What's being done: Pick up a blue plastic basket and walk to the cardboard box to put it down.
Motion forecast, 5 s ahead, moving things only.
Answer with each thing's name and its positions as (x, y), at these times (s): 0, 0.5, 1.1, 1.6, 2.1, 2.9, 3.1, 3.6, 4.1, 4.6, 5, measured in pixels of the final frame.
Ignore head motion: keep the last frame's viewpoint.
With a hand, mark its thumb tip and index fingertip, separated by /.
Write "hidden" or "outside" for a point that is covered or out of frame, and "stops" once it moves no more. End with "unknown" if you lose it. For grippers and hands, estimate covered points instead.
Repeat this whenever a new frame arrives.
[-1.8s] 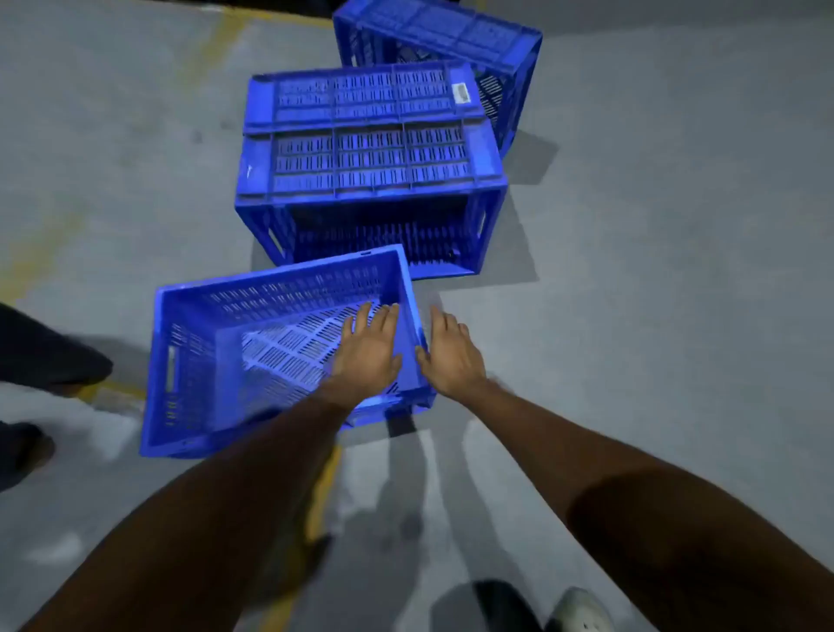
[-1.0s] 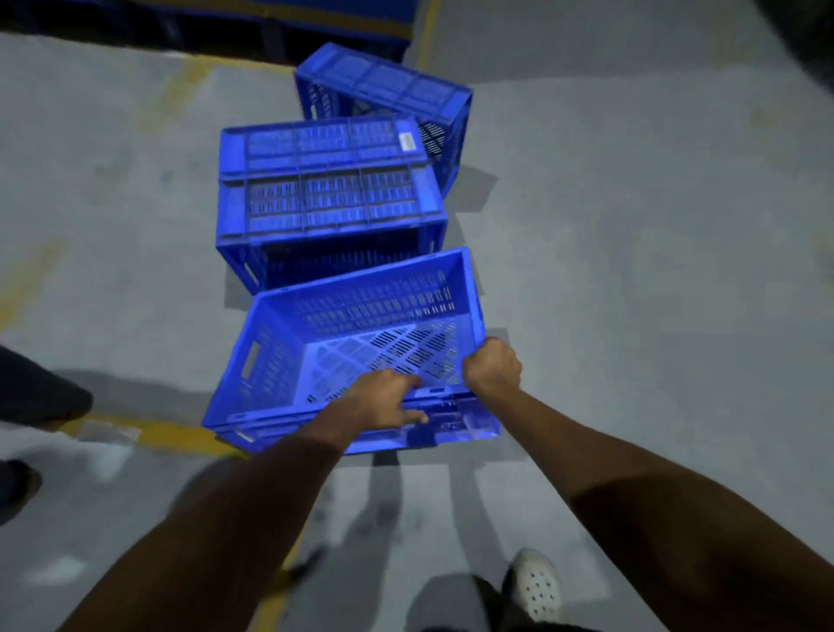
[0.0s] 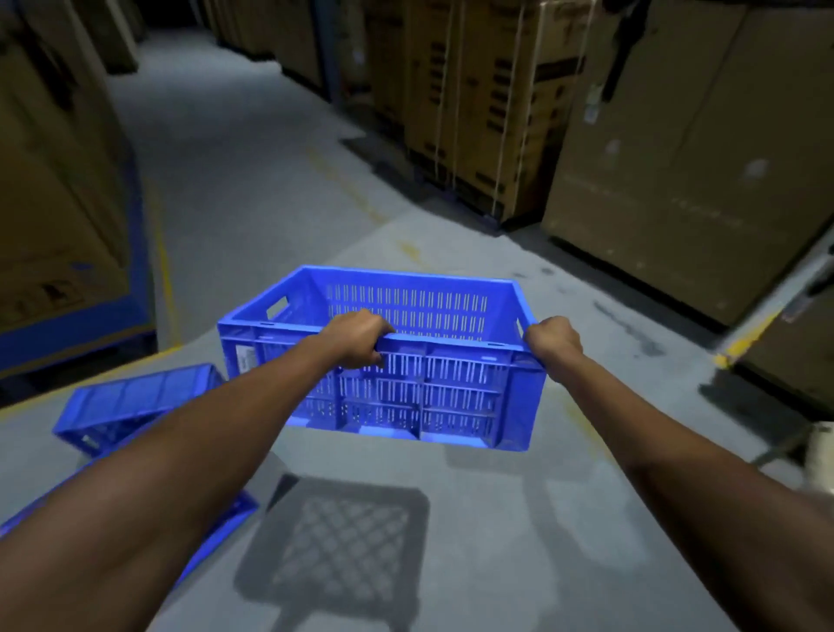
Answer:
blue plastic basket: (387, 358) (455, 293) (464, 204) (513, 162) (568, 171) (572, 278) (570, 290) stops
left hand: (384, 363)/(385, 344) (446, 274)/(451, 255) (464, 193)/(475, 177) (522, 163)/(528, 157) (567, 175)/(572, 173) (564, 284)/(571, 284) (561, 296)/(569, 296) (562, 302)/(572, 298) (572, 297)/(577, 290) (590, 217)/(595, 207) (602, 138)/(609, 124)
right hand: (533, 335)/(535, 340) (538, 310)/(557, 287) (527, 213)/(548, 199) (562, 180)/(578, 175) (603, 192)/(611, 187) (590, 302)/(593, 300) (587, 314)/(589, 312) (589, 315)/(593, 315) (582, 315)/(598, 304) (598, 233)/(618, 217) (613, 151)/(639, 130)

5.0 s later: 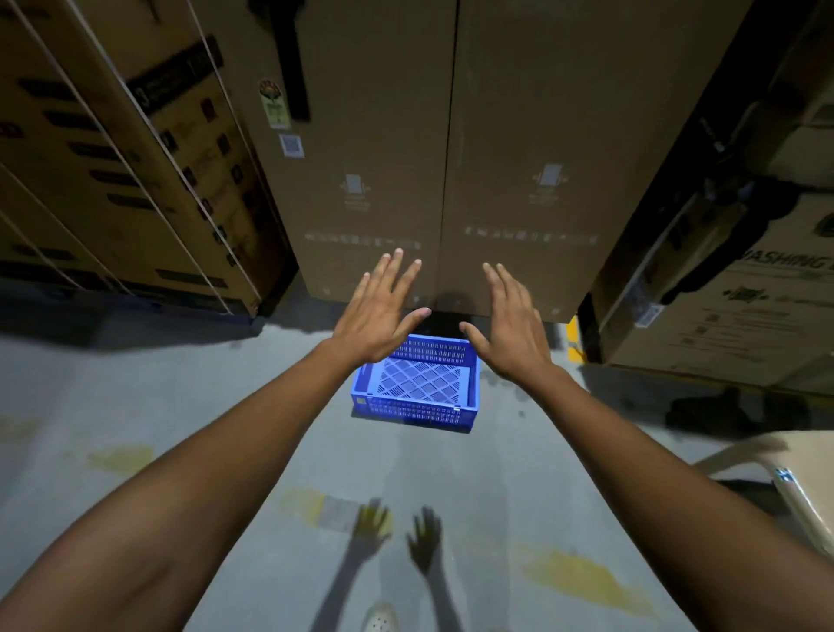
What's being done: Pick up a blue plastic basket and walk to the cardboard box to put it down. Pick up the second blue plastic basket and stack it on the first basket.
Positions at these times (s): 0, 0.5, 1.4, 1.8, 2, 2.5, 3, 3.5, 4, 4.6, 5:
left hand: (427, 307)/(414, 259) (471, 365)/(444, 311) unknown
right hand: (463, 322)/(490, 264) (519, 371)/(553, 294) unknown

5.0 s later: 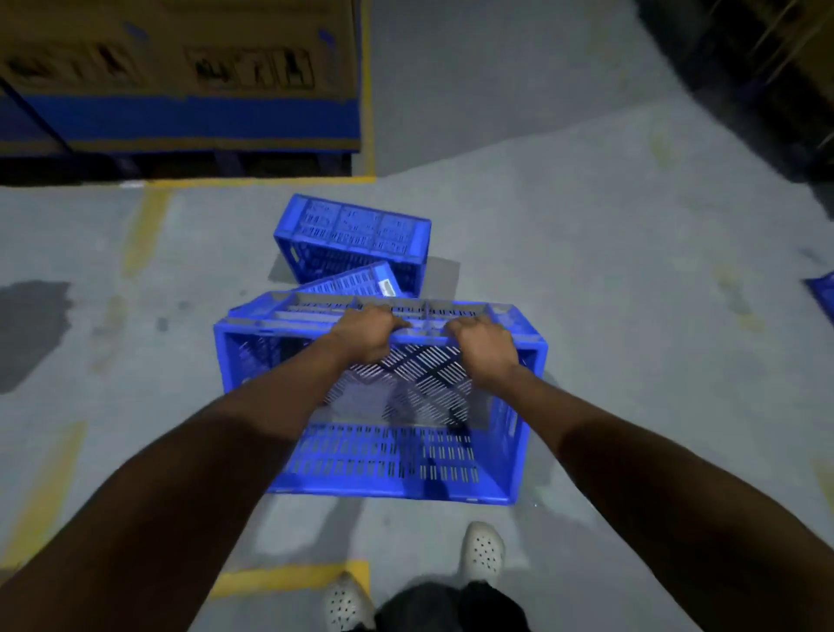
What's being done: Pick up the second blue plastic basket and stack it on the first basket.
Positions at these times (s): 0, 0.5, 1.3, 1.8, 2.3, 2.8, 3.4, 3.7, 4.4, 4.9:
blue plastic basket: (384, 394) (425, 315) (714, 191) (767, 198) (787, 152) (832, 142) outside outside outside outside
left hand: (388, 339)/(410, 324) (467, 140)/(474, 147) outside (796, 162)/(771, 132) (820, 116)/(833, 101) outside outside outside outside outside
right hand: (471, 349)/(452, 333) (455, 452)/(465, 364) (733, 379)/(729, 364) (815, 217)/(803, 188) outside outside outside outside outside outside

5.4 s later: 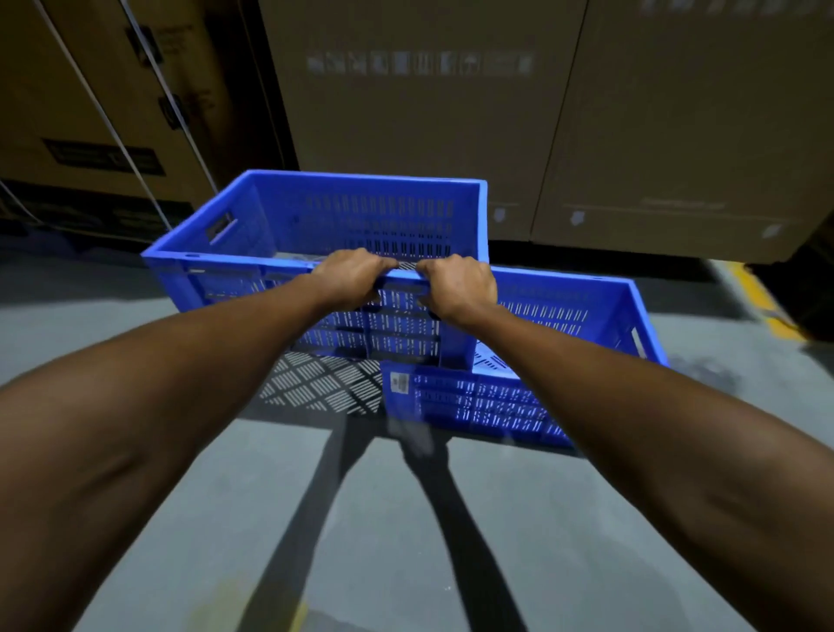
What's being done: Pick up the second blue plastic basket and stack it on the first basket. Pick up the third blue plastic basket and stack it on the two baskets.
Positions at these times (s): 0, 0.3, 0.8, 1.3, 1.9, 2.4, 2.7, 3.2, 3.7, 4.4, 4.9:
blue plastic basket: (332, 267) (376, 266) (412, 274) (464, 277) (529, 288) (538, 285) (530, 288) stops
left hand: (377, 286)/(391, 278) (420, 289)/(435, 276) (466, 301)/(476, 285) (526, 306)/(542, 291) (602, 315)/(620, 301) (604, 245)/(597, 210) (573, 266)/(556, 236) (589, 200)/(558, 156) unknown
right hand: (420, 293)/(421, 277) (463, 294)/(467, 279) (510, 305)/(521, 289) (571, 311)/(587, 294) (651, 320)/(664, 305) (638, 241)/(628, 252) (593, 268)/(589, 265) (603, 224)/(635, 184) unknown

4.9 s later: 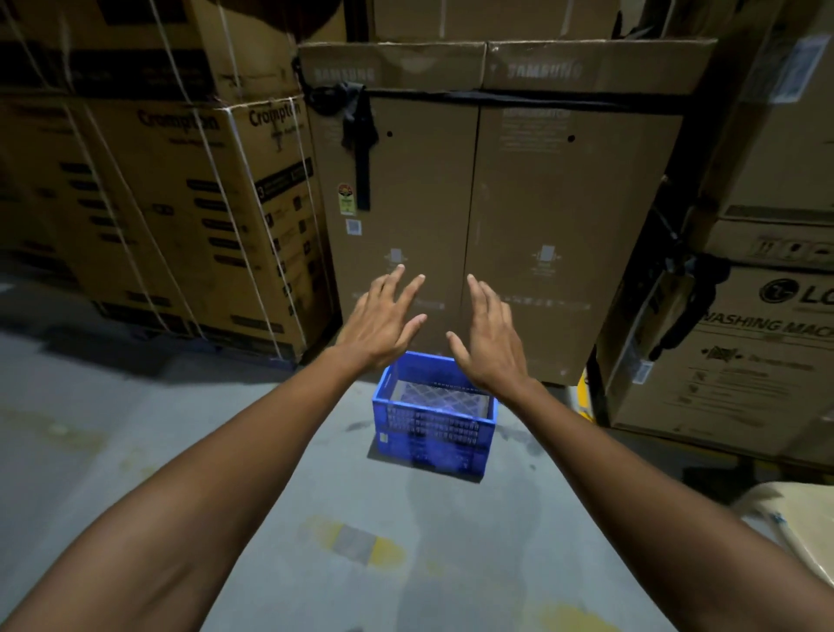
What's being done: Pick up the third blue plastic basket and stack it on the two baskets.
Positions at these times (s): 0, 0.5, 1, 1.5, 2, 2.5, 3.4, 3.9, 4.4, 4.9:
left hand: (424, 315)/(419, 275) (297, 526)/(276, 449) unknown
right hand: (449, 332)/(474, 275) (350, 536)/(367, 432) unknown

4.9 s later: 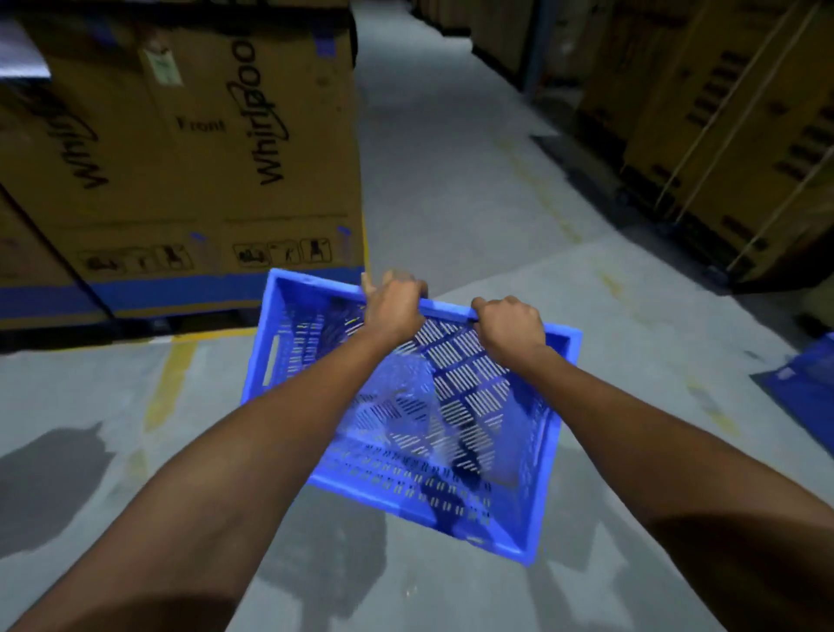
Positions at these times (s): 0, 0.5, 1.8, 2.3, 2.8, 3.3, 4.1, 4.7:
blue plastic basket: (410, 407) (521, 360) (676, 238) (775, 201) (833, 184) outside outside outside
left hand: (411, 312)/(421, 300) (562, 271)/(552, 256) (702, 215)/(714, 205) (790, 199)/(817, 184) outside outside outside outside
right hand: (479, 319)/(480, 312) (608, 319)/(607, 309) (722, 237)/(741, 226) (823, 213)/outside outside outside outside outside

